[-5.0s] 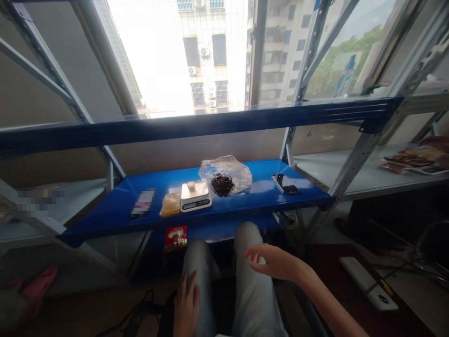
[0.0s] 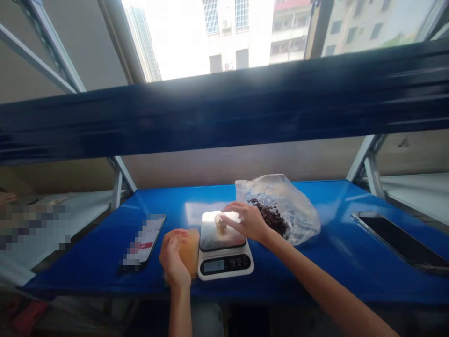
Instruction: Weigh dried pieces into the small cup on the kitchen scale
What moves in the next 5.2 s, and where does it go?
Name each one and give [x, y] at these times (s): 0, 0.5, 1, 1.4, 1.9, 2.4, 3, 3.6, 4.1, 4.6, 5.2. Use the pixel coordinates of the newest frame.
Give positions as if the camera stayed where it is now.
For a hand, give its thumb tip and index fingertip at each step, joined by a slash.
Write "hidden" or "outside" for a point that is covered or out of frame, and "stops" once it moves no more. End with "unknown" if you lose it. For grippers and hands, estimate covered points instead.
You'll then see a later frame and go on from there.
right hand: [222, 217]/[222, 216] [264, 200]/[264, 202] [257, 208]/[256, 207] [257, 208]/[257, 208] [257, 208]/[256, 204] [254, 203]/[253, 195] [253, 201]/[251, 194] [253, 204]/[248, 200] [252, 197]/[250, 196] [254, 199]/[253, 193] [253, 200]/[252, 199]

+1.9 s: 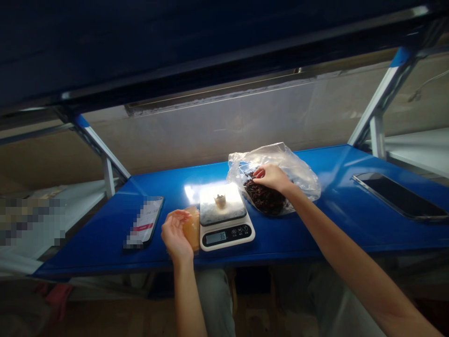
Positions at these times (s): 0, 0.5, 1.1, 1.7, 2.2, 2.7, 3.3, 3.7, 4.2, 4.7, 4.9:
dark star-shaped dried piece: hidden hidden hidden hidden hidden hidden hidden hidden [249, 174] [243, 169] [227, 180]
right hand: [255, 181]/[254, 178] [252, 177]/[250, 169] [251, 175]/[248, 169] [251, 178]/[246, 175] [249, 171]/[248, 171] [251, 172]/[250, 167] [251, 174]/[249, 173] [250, 181]/[247, 177] [251, 177]/[248, 172] [245, 170]/[241, 163] [233, 183]/[230, 175]

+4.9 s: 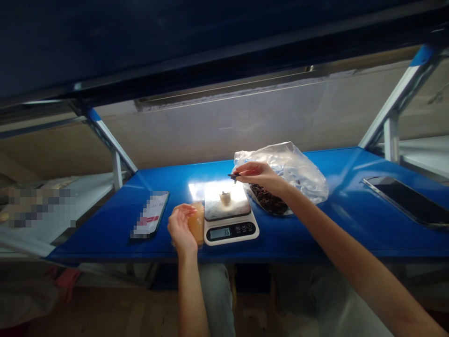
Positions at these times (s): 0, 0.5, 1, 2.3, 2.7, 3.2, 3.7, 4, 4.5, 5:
dark star-shaped dried piece: [234, 176] [226, 188] [223, 191] [229, 192] stops
right hand: [239, 180]/[236, 172] [228, 190]/[225, 183] [225, 196]/[222, 191] [223, 186]/[220, 186] [228, 192]/[221, 191] [235, 191]/[225, 185] [228, 187]/[225, 175] [226, 191]/[222, 178] [225, 190]/[222, 180] [252, 170]/[254, 174]

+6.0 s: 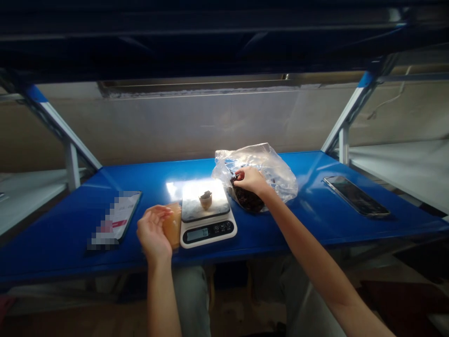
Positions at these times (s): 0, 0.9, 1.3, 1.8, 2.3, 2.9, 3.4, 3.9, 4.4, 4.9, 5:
right hand: [237, 183]/[233, 178] [233, 183]/[230, 177] [237, 179]/[229, 176] [235, 181]/[232, 171] [236, 181]/[235, 177] [236, 175]/[233, 169] [235, 171]/[232, 168] [233, 182]/[232, 176] [237, 179]/[233, 177] stops

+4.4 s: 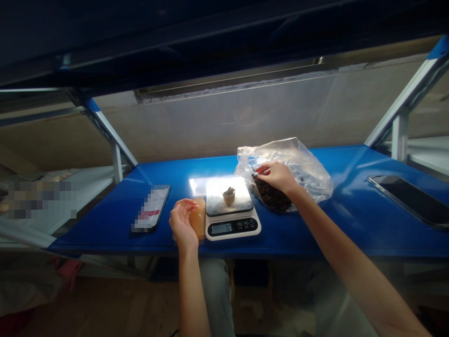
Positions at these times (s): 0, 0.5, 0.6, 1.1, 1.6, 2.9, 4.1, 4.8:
dark brown dried piece: hidden hidden hidden [256, 168] [248, 159] [228, 192] stops
right hand: [259, 176]/[255, 174] [260, 178]/[254, 172] [259, 179]/[254, 174] [259, 169]/[253, 166] [246, 165]/[246, 150] [227, 198]/[221, 185] [272, 142]/[262, 158] [256, 184]/[253, 178]

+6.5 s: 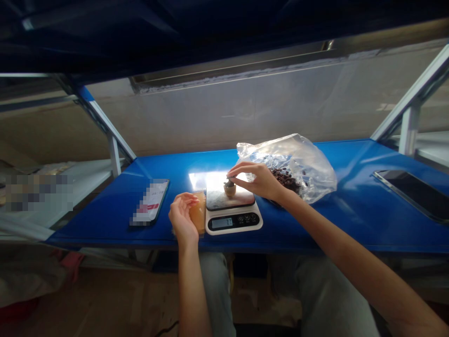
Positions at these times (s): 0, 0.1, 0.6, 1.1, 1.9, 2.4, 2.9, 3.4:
right hand: [232, 179]/[226, 180] [232, 180]/[226, 181] [231, 181]/[223, 179] [231, 185]/[220, 171] [232, 181]/[218, 165] [228, 183]/[221, 168] [226, 189]/[220, 172] [227, 191]/[222, 172]

